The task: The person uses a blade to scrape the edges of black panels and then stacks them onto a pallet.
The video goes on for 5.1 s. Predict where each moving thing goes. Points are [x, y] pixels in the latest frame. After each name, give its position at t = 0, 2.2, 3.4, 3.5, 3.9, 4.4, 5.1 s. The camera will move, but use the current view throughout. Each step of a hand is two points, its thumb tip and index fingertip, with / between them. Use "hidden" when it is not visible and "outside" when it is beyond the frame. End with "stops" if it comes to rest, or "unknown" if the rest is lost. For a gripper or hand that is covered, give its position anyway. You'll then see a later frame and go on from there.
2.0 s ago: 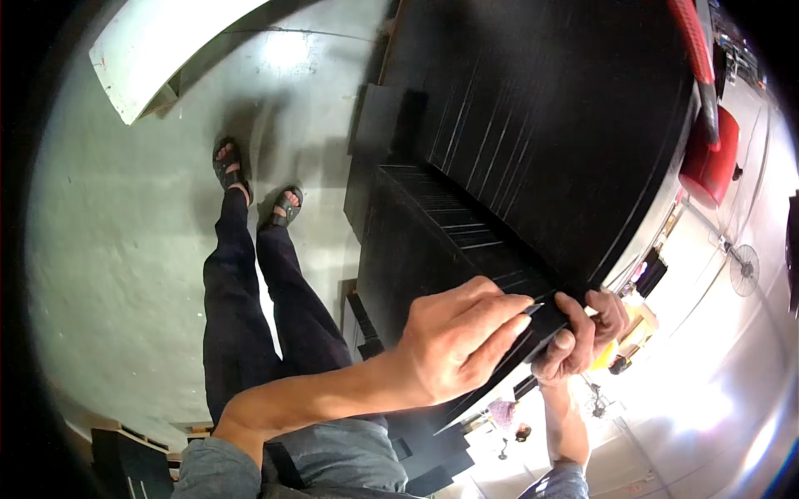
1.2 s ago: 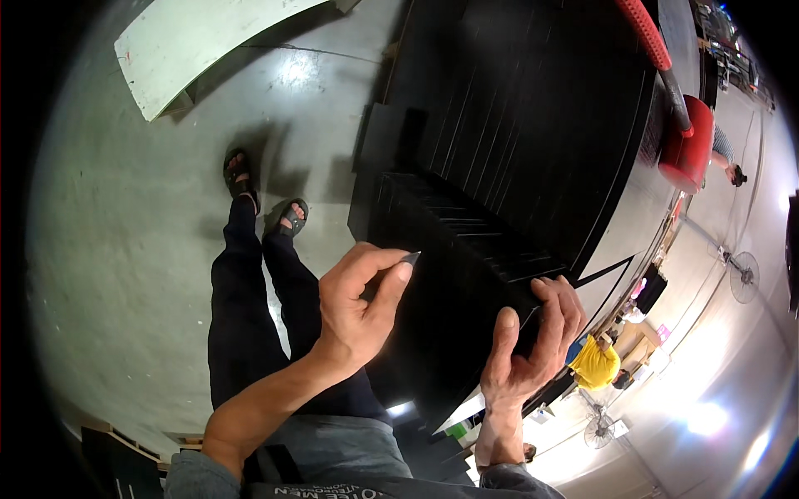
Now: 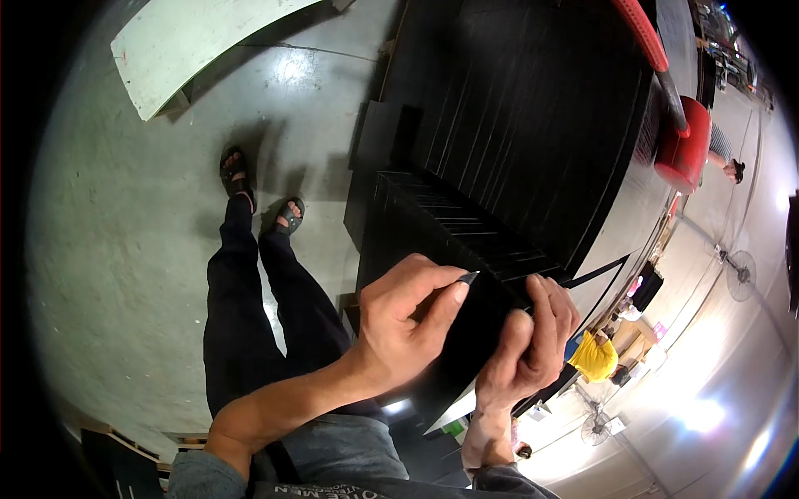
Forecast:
small metal scraper blade: [468, 278] [527, 282] [452, 212] [484, 231] [479, 215] [401, 165] [420, 176]
left hand: [458, 284]/[460, 271] [497, 274]/[498, 265] [465, 230]/[461, 227] [483, 245]/[478, 240] [465, 215]/[462, 215] [399, 173]/[399, 172] [417, 185]/[415, 186]
right hand: [513, 309]/[530, 279] [543, 307]/[540, 283] [549, 309]/[540, 286] [554, 313]/[543, 287] unknown

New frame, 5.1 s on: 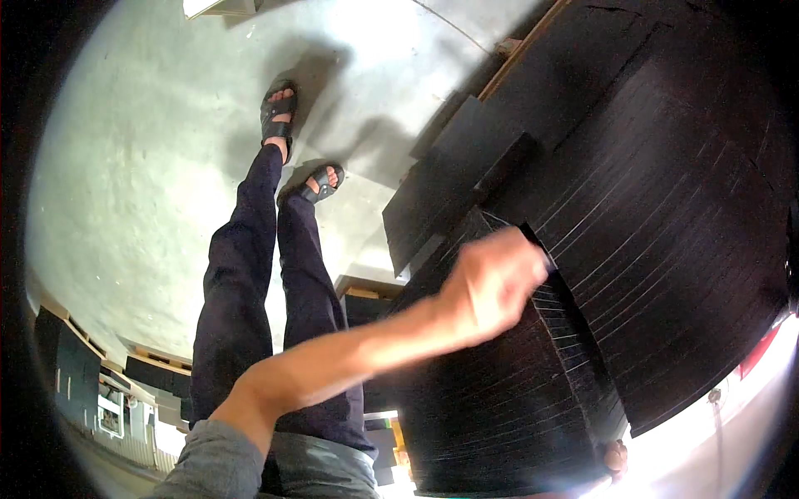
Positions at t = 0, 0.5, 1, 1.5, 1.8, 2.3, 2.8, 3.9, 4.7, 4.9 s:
small metal scraper blade: [548, 263] [467, 187] [481, 203] [506, 224] [516, 243] [519, 243] [543, 286] [541, 284] [595, 405] [612, 454]
left hand: [540, 272]/[536, 272] [466, 195]/[465, 189] [480, 214]/[483, 209] [493, 224]/[495, 219] [498, 239]/[500, 233] [504, 245]/[506, 242] [521, 277]/[524, 275] [530, 293]/[535, 293] [588, 423]/[592, 423] [598, 439]/[604, 435]

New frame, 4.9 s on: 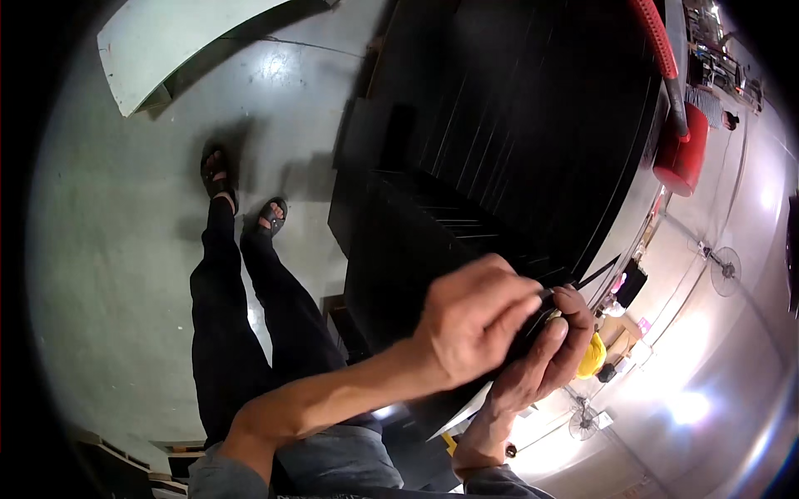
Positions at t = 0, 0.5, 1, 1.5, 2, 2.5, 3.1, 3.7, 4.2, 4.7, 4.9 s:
small metal scraper blade: [544, 293] [445, 205] [369, 164] [363, 163] [365, 163] [396, 186] [380, 172] [442, 225] [404, 189] [466, 234] [536, 295]
left hand: [517, 282]/[519, 274] [436, 210]/[435, 207] [367, 170]/[369, 170] [359, 169]/[363, 168] [365, 167]/[367, 163] [381, 191]/[388, 185] [377, 180]/[380, 178] [418, 224]/[428, 218] [403, 197]/[411, 192] [451, 241]/[462, 232] [512, 292]/[525, 279]
right hand: [562, 319]/[556, 299] [586, 333]/[581, 307] [572, 328]/[573, 306] [562, 320]/[565, 307] [562, 321]/[564, 312] [565, 362]/[565, 349] [562, 329]/[561, 318] [554, 323]/[553, 314] [549, 318]/[545, 306] [558, 318]/[552, 304] [558, 316]/[550, 304]

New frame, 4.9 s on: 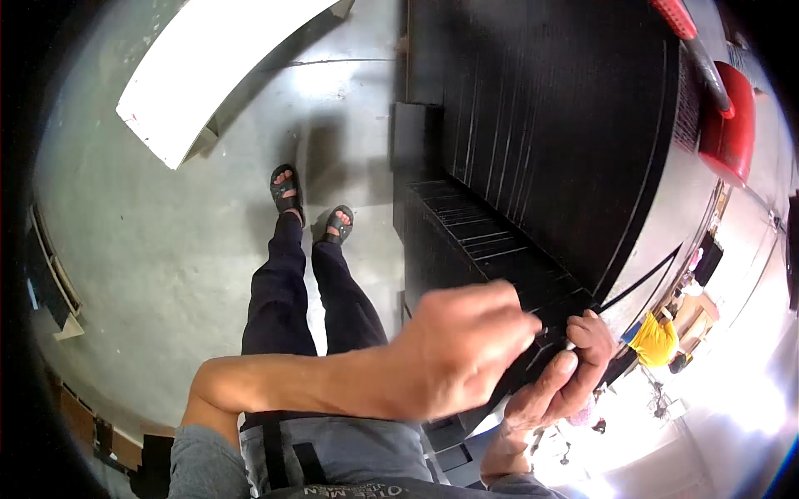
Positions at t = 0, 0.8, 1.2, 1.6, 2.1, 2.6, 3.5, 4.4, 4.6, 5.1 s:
small metal scraper blade: [542, 331] [545, 311] [432, 190] [413, 184] [398, 178] [432, 201] [410, 177] [429, 194] [447, 205] [441, 209]
left hand: [516, 326]/[530, 314] [527, 306]/[526, 303] [425, 194]/[425, 191] [482, 283]/[489, 275] [396, 184]/[395, 177] [429, 214]/[429, 201] [401, 175]/[408, 170] [419, 195]/[427, 190] [429, 202]/[436, 198] [436, 219]/[445, 214]
right hand: [567, 353]/[568, 333] [572, 357]/[572, 334] [572, 355]/[571, 334] [570, 355]/[572, 330] [575, 359]/[579, 335] [574, 353]/[574, 333] [570, 357]/[578, 330] [570, 352]/[572, 336] [572, 349]/[574, 332] [510, 340]/[541, 307]

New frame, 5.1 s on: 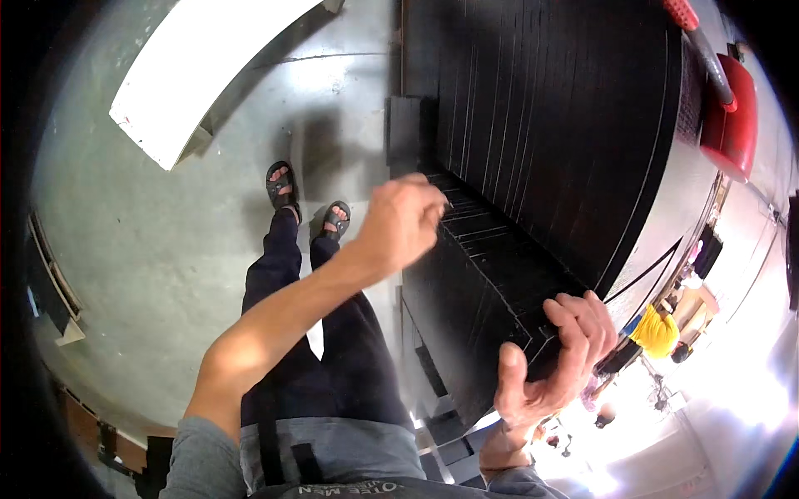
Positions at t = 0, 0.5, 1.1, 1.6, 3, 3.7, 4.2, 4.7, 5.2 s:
small metal scraper blade: [447, 205] [470, 254] [539, 341] [537, 335] [519, 299] [528, 305] [504, 264] [504, 255] [400, 172]
left hand: [442, 214]/[451, 210] [457, 258]/[464, 250] [518, 349]/[531, 337] [522, 336]/[529, 330] [515, 302]/[513, 295] [509, 306]/[513, 299] [495, 274]/[495, 268] [492, 266]/[489, 256] [398, 176]/[396, 171]
right hand: [519, 340]/[549, 306] [509, 342]/[534, 318] [567, 370]/[574, 317] [558, 368]/[567, 316] [557, 365]/[568, 311] [554, 358]/[565, 305] [555, 363]/[567, 308] [562, 367]/[573, 306] [575, 371]/[590, 308]

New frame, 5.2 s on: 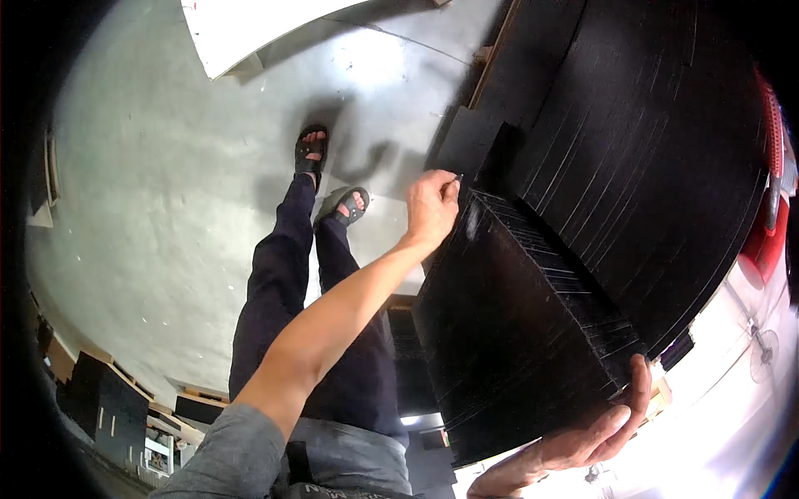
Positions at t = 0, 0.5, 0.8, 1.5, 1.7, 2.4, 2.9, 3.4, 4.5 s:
small metal scraper blade: [457, 180] [534, 262] [470, 179] [608, 362] [489, 189] [484, 345] outside [592, 441] [612, 438]
left hand: [455, 183]/[452, 177] [513, 254]/[518, 244] [464, 177]/[468, 173] [589, 343]/[597, 333] [487, 200]/[489, 198] [492, 321]/[497, 304] [546, 396]/[605, 345] [562, 404]/[637, 392] [480, 219]/[516, 219]
right hand: [637, 414]/[642, 362] [630, 407]/[636, 363] [633, 411]/[635, 367] [631, 413]/[636, 363] [625, 409]/[628, 360] [545, 433]/[596, 397] outside [583, 450]/[559, 446] [585, 458]/[581, 438]

